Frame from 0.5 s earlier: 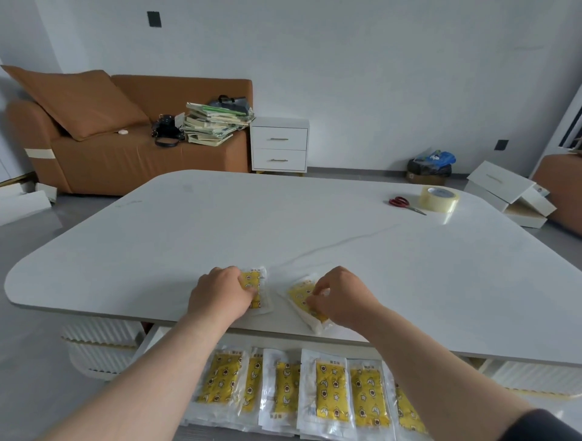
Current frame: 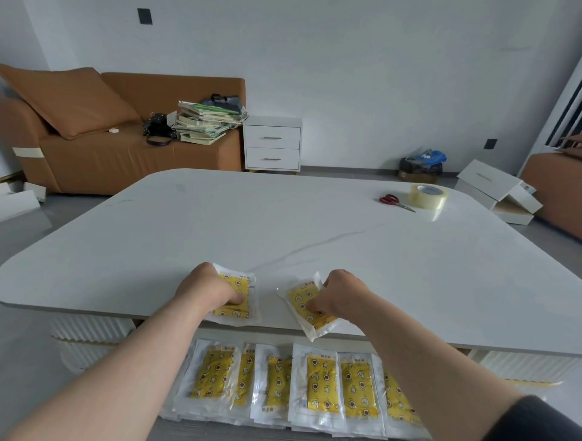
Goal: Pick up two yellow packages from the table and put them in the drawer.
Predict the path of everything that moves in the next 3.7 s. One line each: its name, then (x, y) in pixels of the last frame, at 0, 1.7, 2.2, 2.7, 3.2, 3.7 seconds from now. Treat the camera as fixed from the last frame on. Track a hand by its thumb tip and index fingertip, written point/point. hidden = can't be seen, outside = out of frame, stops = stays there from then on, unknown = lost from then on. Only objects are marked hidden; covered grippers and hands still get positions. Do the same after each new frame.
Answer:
yellow patterned package in clear wrapper: (233, 296) (266, 375) (267, 376) stops
yellow patterned package in clear wrapper: (310, 306) (352, 387) (350, 384) (346, 386) stops
left hand: (244, 299)/(222, 286) (254, 377)/(258, 370) unknown
right hand: (309, 303)/(325, 297) (360, 390)/(362, 391) (361, 383)/(367, 375) (366, 388)/(361, 385) (352, 386)/(347, 365) (341, 394)/(336, 358)

